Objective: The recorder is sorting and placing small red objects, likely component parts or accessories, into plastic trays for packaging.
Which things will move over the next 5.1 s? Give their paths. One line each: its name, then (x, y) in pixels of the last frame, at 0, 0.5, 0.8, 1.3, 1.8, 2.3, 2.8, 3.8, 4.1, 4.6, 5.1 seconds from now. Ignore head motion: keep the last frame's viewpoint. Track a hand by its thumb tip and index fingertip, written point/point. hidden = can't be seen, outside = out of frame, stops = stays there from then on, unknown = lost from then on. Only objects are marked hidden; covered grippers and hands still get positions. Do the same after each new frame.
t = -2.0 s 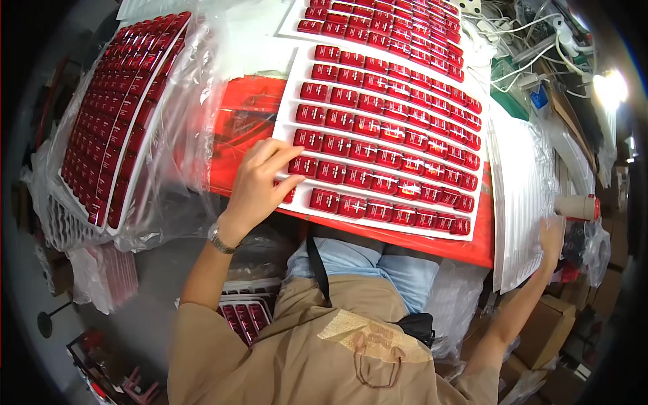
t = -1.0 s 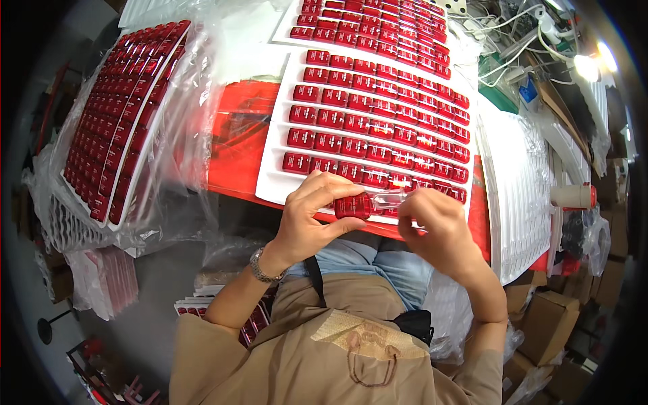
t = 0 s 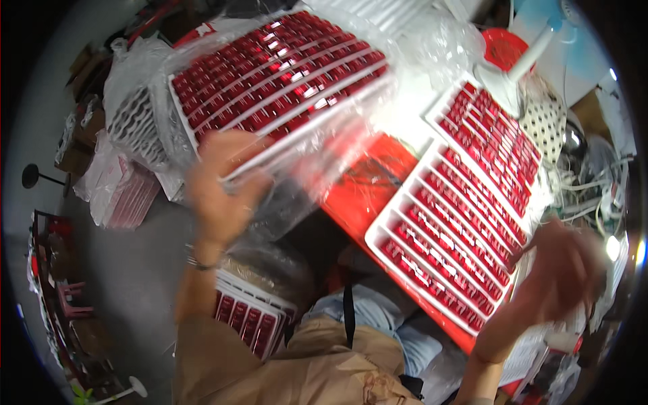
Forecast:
white tray filled with red caps: (273, 79) (273, 79) (256, 83) (254, 79) (407, 121) (465, 228) (461, 239) (454, 233) stops
red cap: hidden hidden hidden hidden hidden (499, 323) (499, 323) (542, 291) (542, 268) (546, 241) (547, 269)
red cap: hidden hidden hidden hidden hidden hidden hidden (545, 242) (545, 242) (543, 244) (542, 283)
left hand: (267, 167)/(262, 142) (167, 100)/(173, 101) (156, 101)/(164, 104) (176, 64)/(164, 71) outside (461, 137)/(453, 123) (419, 144)/(426, 150) (515, 300)/(528, 281) (525, 271)/(532, 259) (530, 249)/(537, 241) (524, 286)/(532, 270)
right hand: (545, 249)/(543, 240) (391, 54)/(389, 62) (380, 45)/(384, 64) (360, 29)/(356, 37) (539, 180)/(528, 164) (503, 314)/(505, 308) (506, 306)/(500, 292) (533, 292)/(543, 282) (543, 286)/(544, 282) (552, 279)/(555, 273) (559, 260)/(544, 250)

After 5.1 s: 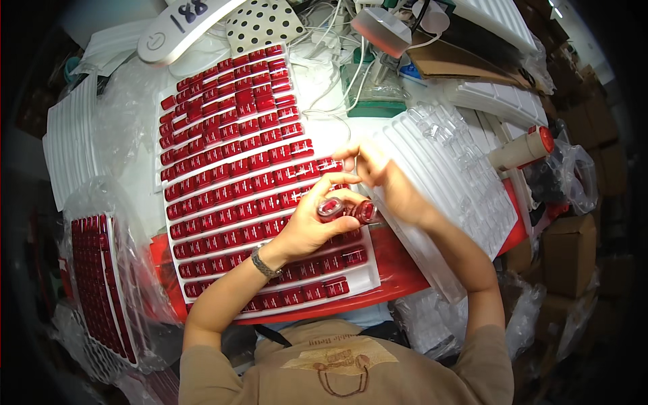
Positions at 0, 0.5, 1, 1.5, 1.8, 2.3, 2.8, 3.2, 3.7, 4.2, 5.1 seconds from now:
red cap: (330, 209) (308, 199) (285, 188) (168, 203) (140, 129) hidden hidden hidden hidden hidden hidden
red cap: (362, 211) (338, 192) (313, 174) (201, 188) (159, 114) (160, 107) (161, 103) (146, 134) (137, 286) (147, 299) (150, 300)
red cap: (339, 170) (343, 173) (346, 176) (242, 182) (177, 112) (171, 86) hidden hidden hidden hidden hidden
clear plastic insert: hidden hidden (364, 145) (245, 170) hidden hidden hidden hidden hidden hidden hidden
left hand: (356, 222)/(359, 186) (329, 168)/(336, 157) (338, 185)/(324, 155) (239, 198)/(222, 170) (175, 119)/(163, 108) (174, 91)/(170, 81) (171, 106)/(166, 105) (150, 133)/(146, 133) (143, 277)/(136, 271) (154, 291)/(145, 285) (155, 286)/(146, 279)
right hand: (364, 151)/(348, 151) (409, 96)/(403, 83) (364, 156)/(363, 132) (249, 173)/(237, 160) (289, 201)/(288, 203) (299, 225)/(299, 225) (295, 222)/(295, 221) (305, 230)/(311, 221) outside (455, 1)/outside unknown

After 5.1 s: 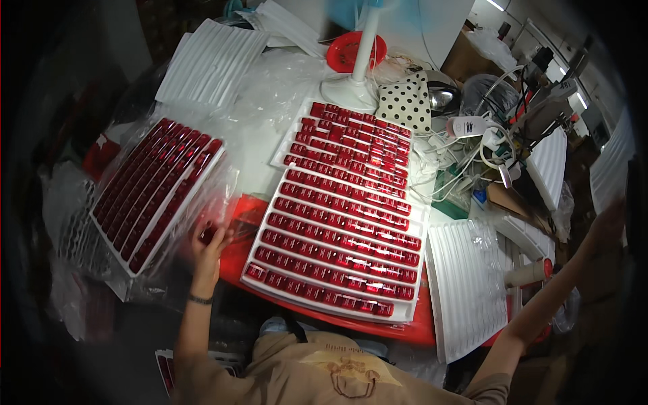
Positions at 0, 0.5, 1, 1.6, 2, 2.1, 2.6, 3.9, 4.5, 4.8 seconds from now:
white grooved tray: (616, 167) (280, 80) (354, 137) (359, 146) (350, 150) stops
red cap: (209, 235) (131, 207) (253, 141) (314, 139) (409, 177) (408, 179) (410, 189) stops
red cap: hidden hidden hidden hidden hidden hidden (410, 247) (411, 263) (401, 261) (404, 227)
red cap: hidden hidden hidden hidden hidden hidden (407, 263) hidden (420, 264) (419, 231)
left hand: (221, 228)/(215, 218) (126, 196)/(129, 185) (266, 138)/(262, 132) (315, 147)/(316, 135) (400, 183)/(406, 170) (401, 187)/(406, 172) (409, 196)/(406, 179) (414, 267)/(419, 253) (420, 275)/(420, 261) (402, 278)/(415, 273)
right hand: (619, 199)/(621, 195) (325, 194)/(318, 184) (394, 197)/(388, 188) (401, 202)/(395, 193) (379, 207)/(390, 190) (380, 208)/(390, 189) (492, 234)/(493, 229) (468, 234)/(471, 224) (465, 226)/(470, 215) (477, 226)/(475, 224)

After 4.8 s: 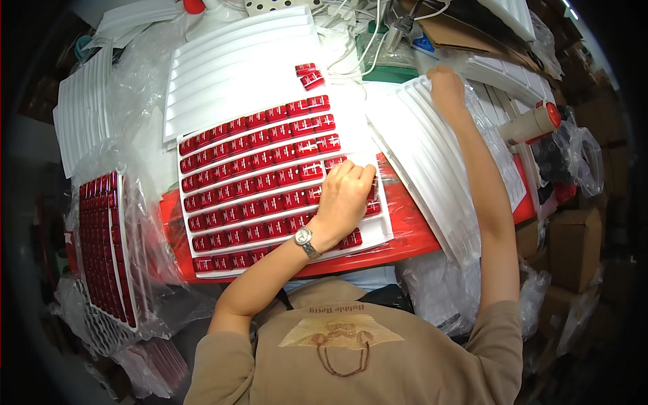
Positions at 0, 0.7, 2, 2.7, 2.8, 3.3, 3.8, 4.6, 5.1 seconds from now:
red cap: (315, 132) (291, 55) (301, 54) stops
red cap: (337, 127) (302, 55) (301, 42) stops
red cap: (369, 187) hidden (293, 31) stops
red cap: (372, 207) (372, 207) (366, 202) (311, 71) (292, 30) (292, 21) stops
red cap: hidden hidden (317, 101) (317, 101) (317, 101) (317, 101) (332, 109) (333, 101) (333, 101)
red cap: hidden hidden hidden hidden (326, 129) (326, 129) (331, 131) (340, 135) (341, 120)
left hand: (358, 188)/(369, 175) (304, 62)/(294, 49) (376, 219)/(374, 199) (322, 77)/(313, 60) (301, 34)/(295, 25) (322, 75)/(317, 70) (333, 118)/(331, 101) (341, 142)/(336, 126) (334, 157)/(330, 140)
right hand: (435, 81)/(431, 79) (319, 84)/(328, 83) (443, 86)/(449, 80) (432, 149)/(426, 121) (460, 145)/(456, 126) (447, 97)/(448, 88) (364, 103)/(376, 85) (391, 93)/(385, 86) (390, 99)/(390, 96)

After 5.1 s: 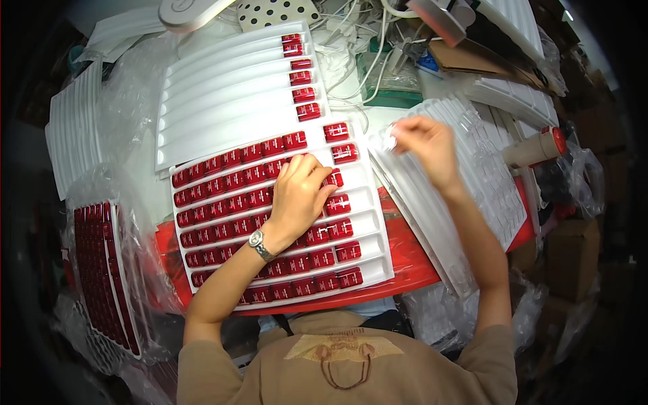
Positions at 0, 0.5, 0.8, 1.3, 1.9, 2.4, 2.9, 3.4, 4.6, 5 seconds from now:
red cap: (332, 179) (348, 177) stops
red cap: hidden hidden (306, 185) (334, 191) (327, 181) stops
red cap: hidden hidden hidden (299, 162) (300, 163) (303, 165) (314, 159) stops
red cap: hidden hidden (294, 140) (294, 140) (294, 140) (294, 140) (294, 140) (294, 140) (313, 135) (298, 141)
clear plastic insert: hidden hidden (420, 154) (344, 185) (337, 183) (337, 183) (370, 177) hidden hidden hidden
left hand: (336, 192)/(332, 174) (346, 184)/(344, 166) (309, 191)/(304, 174) (333, 199)/(328, 181) (309, 176)/(303, 156) (307, 173)/(303, 157) (327, 192)/(324, 172) (326, 187)/(322, 172) (316, 144)/(309, 128) (276, 149)/(270, 139)
right hand: (396, 130)/(395, 126) (447, 150)/(449, 140) (419, 150)/(418, 144) (354, 197)/(344, 176) (460, 121)/(461, 111) (334, 172)/(340, 133) (378, 180)/(376, 178) (453, 124)/(461, 112) (468, 107)/(474, 106) (424, 116)/(420, 105)

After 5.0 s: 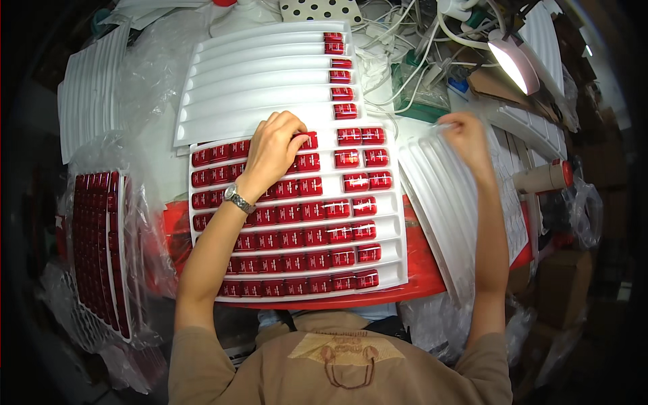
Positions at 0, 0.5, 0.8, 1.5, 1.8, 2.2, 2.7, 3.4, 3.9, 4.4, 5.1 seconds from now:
red cap: (306, 141) (307, 186) (303, 155) (313, 160) (323, 139) stops
red cap: hidden hidden hidden hidden (326, 179) (322, 161) (316, 161) (326, 161) stops
red cap: hidden hidden hidden hidden hidden (312, 185) (312, 185) (340, 214) (330, 184) stops
red cap: hidden hidden hidden hidden hidden hidden hidden (285, 165) (286, 164) (304, 174) (300, 164)
clear plastic insert: (441, 126) (325, 174) (298, 115) (327, 113) hidden hidden hidden hidden hidden hidden hidden
clear plastic insert: hidden hidden hidden hidden hidden hidden (380, 157) (349, 204) hidden hidden hidden
left hand: (306, 143)/(301, 131) (318, 197)/(321, 172) (307, 161)/(304, 146) (315, 172)/(313, 154) (321, 191)/(322, 169) (324, 155)/(323, 144) (314, 168)/(313, 154) (334, 224)/(337, 203) (294, 175)/(292, 158) (307, 184)/(305, 164) (301, 170)/(297, 153)
right hand: (449, 133)/(446, 123) (327, 167)/(325, 150) (300, 113)/(295, 97) (333, 121)/(327, 111) (349, 196)/(342, 183) (474, 147)/(479, 142) (387, 164)/(382, 145) (349, 214)/(355, 193) (489, 164)/(488, 153) (349, 151)/(351, 146) (452, 123)/(466, 124)

